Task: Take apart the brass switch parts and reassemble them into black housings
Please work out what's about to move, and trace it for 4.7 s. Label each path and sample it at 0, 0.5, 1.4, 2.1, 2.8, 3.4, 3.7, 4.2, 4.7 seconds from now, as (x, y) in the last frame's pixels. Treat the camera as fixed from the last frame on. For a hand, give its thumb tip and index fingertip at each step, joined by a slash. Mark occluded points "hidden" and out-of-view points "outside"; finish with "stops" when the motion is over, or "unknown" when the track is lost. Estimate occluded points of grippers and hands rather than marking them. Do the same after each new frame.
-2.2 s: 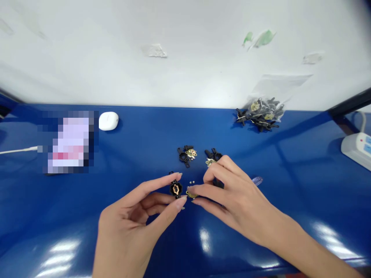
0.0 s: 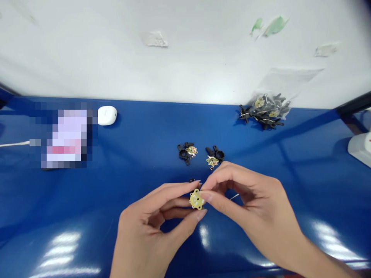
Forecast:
black switch housing: (195, 194) (196, 195) (197, 206) (194, 198) (196, 198) (179, 185) (172, 186) (170, 183) (173, 190)
brass switch contact plate: (197, 199) (198, 201) (199, 203) (197, 204) (197, 202) (182, 190) (174, 192) (171, 186) (176, 194)
screwdriver with red and purple handle: (237, 195) (237, 195) (237, 195) (237, 195) (237, 195) (237, 195) (237, 195) (261, 210) (232, 182)
left hand: (205, 208)/(201, 189) (207, 210)/(203, 186) (204, 203)/(201, 188) (200, 201)/(191, 182) (200, 202)/(189, 190) (181, 190)/(170, 191) (173, 189)/(162, 193) (168, 187)/(163, 193) (173, 195)/(169, 204)
right hand: (201, 195)/(205, 200) (200, 193)/(204, 199) (201, 195)/(206, 202) (201, 199)/(207, 205) (200, 197)/(206, 202) (213, 182)/(207, 179) (246, 186)/(240, 174) (262, 213)/(265, 206) (240, 188)/(239, 184)

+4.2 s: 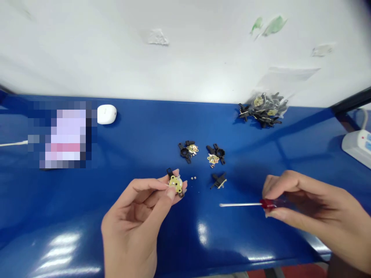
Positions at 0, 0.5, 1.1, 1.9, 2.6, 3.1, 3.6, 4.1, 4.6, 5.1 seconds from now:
black switch housing: (174, 181) (176, 187) (174, 184) (183, 185) (187, 186) (188, 187) (179, 183) (172, 181) (171, 180) (180, 182)
brass switch contact plate: (176, 184) (180, 191) (178, 188) (186, 189) (190, 191) (191, 192) (182, 187) (176, 184) (175, 184) (183, 187)
screwdriver with red and purple handle: (264, 204) (236, 177) (244, 194) (242, 212) (239, 203) (241, 203) (242, 204) (229, 199) (244, 207) (239, 215)
left hand: (172, 185)/(167, 191) (177, 193)/(173, 201) (174, 192)/(171, 200) (185, 193)/(183, 198) (189, 194)/(187, 201) (189, 194)/(188, 201) (181, 190)/(178, 195) (173, 189)/(170, 195) (174, 187)/(171, 195) (182, 193)/(178, 197)
right hand: (263, 207)/(266, 201) (243, 184)/(242, 180) (249, 197)/(250, 194) (244, 218)/(245, 215) (241, 210)/(241, 207) (245, 207)/(245, 207) (243, 208)/(244, 205) (233, 210)/(229, 202) (249, 213)/(248, 211) (244, 224)/(243, 223)

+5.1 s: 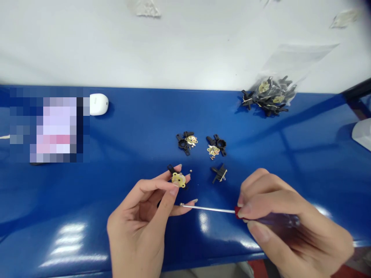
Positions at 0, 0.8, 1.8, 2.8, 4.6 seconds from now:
black switch housing: (176, 175) (182, 178) (182, 178) (186, 182) (187, 184)
brass switch contact plate: (179, 180) (185, 183) (185, 183) (190, 186) (190, 186)
screwdriver with red and purple handle: (239, 212) (237, 210) (236, 216) (258, 218) (246, 221)
left hand: (177, 186)/(173, 191) (181, 186)/(183, 193) (185, 187)/(185, 195) (191, 186)/(174, 171) (195, 190)/(191, 177)
right hand: (243, 218)/(242, 218) (242, 221)/(242, 219) (240, 219)/(239, 227) (253, 232)/(256, 223) (240, 230)/(239, 229)

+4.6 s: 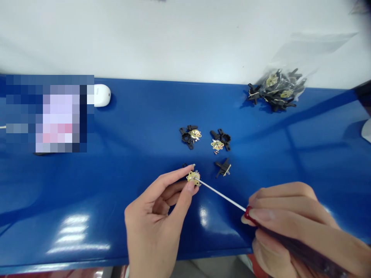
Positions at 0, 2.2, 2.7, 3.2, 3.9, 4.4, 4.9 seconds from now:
black switch housing: (191, 176) (192, 177) (192, 177) (191, 177) (192, 183) stops
brass switch contact plate: (194, 178) (195, 181) (195, 181) (194, 181) (196, 186) stops
screwdriver with red and purple handle: (252, 214) hidden hidden hidden (222, 187) (246, 204) (238, 206)
left hand: (198, 183)/(195, 169) (195, 186)/(200, 176) (194, 186)/(200, 175) (193, 185)/(199, 175) (200, 190)/(197, 178) (201, 191)/(195, 177) (199, 191)/(196, 185)

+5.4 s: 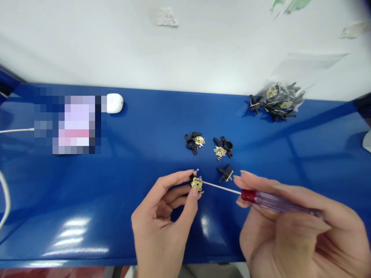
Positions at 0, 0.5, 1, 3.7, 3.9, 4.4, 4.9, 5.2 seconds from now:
black switch housing: (194, 181) (185, 179) (183, 180) (191, 187) (192, 186) (196, 190) (188, 189) (196, 200)
brass switch contact plate: (197, 185) (186, 179) (183, 178) (185, 188) (186, 187) (192, 191) (190, 188) (200, 198)
screwdriver with red and purple handle: (249, 195) (230, 176) (257, 184) hidden hidden hidden (293, 192) (281, 184)
left hand: (200, 188)/(194, 177) (190, 182)/(177, 162) (189, 182)/(185, 174) (182, 186)/(182, 190) (183, 185)/(183, 188) (198, 190)/(199, 188) (200, 190)/(189, 176) (214, 199)/(202, 192)
right hand: (297, 198)/(278, 195) (252, 168)/(250, 171) (292, 177)/(282, 180) unknown

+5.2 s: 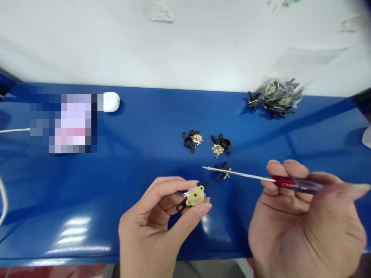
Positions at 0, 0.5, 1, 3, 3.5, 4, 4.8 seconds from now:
black switch housing: (192, 198) hidden hidden hidden (203, 209) (189, 197) (190, 198)
brass switch contact plate: (195, 195) hidden hidden hidden (209, 212) (195, 199) (197, 198)
screwdriver with red and purple handle: (277, 181) (240, 156) (235, 158) (271, 178) (271, 179) (287, 206) (270, 202)
right hand: (358, 179)/(309, 177) (284, 149)/(259, 151) (279, 147)/(253, 147) (329, 172)/(307, 175) (332, 176)/(307, 178) outside/(340, 207) (328, 203)/(309, 196)

